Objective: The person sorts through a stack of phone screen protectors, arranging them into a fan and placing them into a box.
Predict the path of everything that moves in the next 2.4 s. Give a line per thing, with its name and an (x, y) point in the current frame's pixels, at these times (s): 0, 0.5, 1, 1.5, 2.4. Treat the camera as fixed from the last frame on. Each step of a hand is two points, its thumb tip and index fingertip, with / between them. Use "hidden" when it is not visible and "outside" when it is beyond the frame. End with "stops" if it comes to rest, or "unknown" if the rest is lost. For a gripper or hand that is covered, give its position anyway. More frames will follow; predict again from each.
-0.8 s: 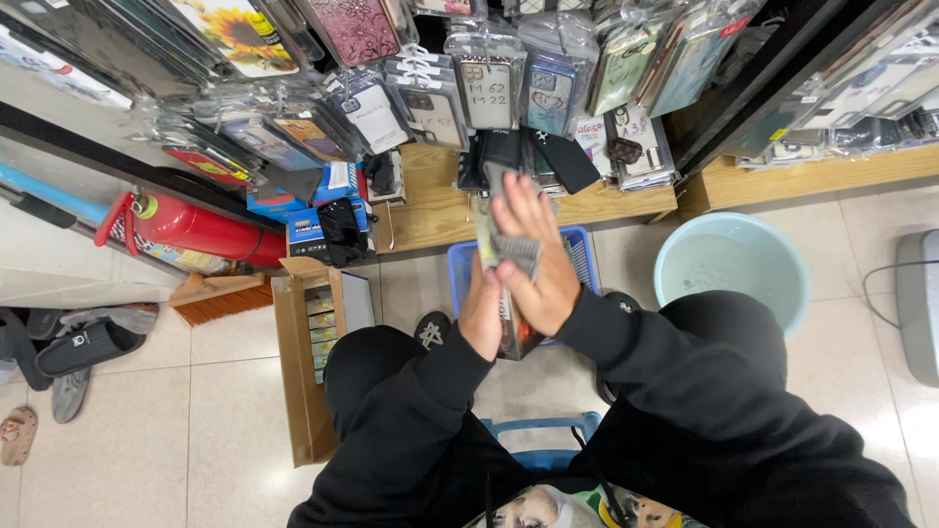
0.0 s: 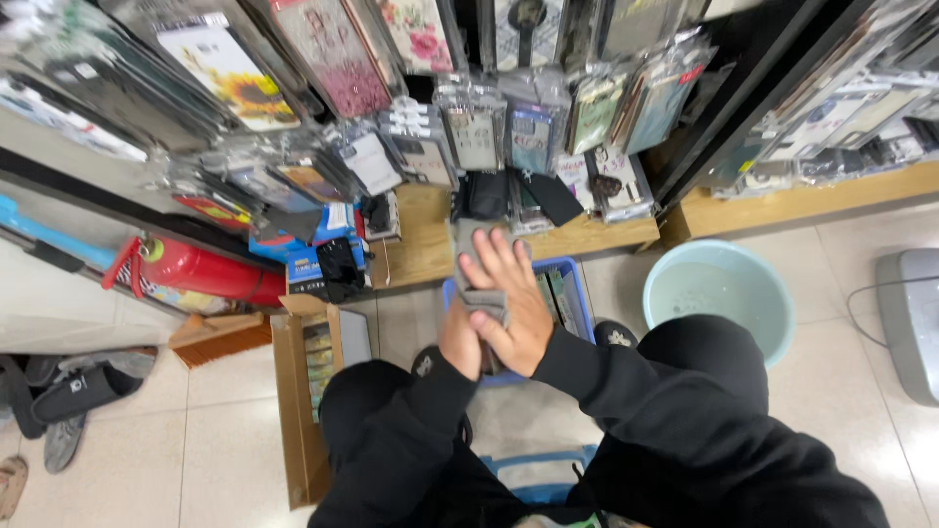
shiny packaged screen protectors: (477, 298) (490, 290) (498, 318) (452, 265) (413, 260)
gray cleaning cloth: (478, 271) (569, 226) (489, 266) (536, 257) (482, 333)
left hand: (466, 281)/(482, 261) (476, 274)/(488, 251) (484, 294)/(497, 269) (435, 270)/(430, 248) (417, 245)/(409, 235)
right hand: (472, 319)/(460, 256) (537, 247)/(543, 208) (486, 302)/(477, 241) (537, 297)/(541, 269) (486, 383)/(464, 305)

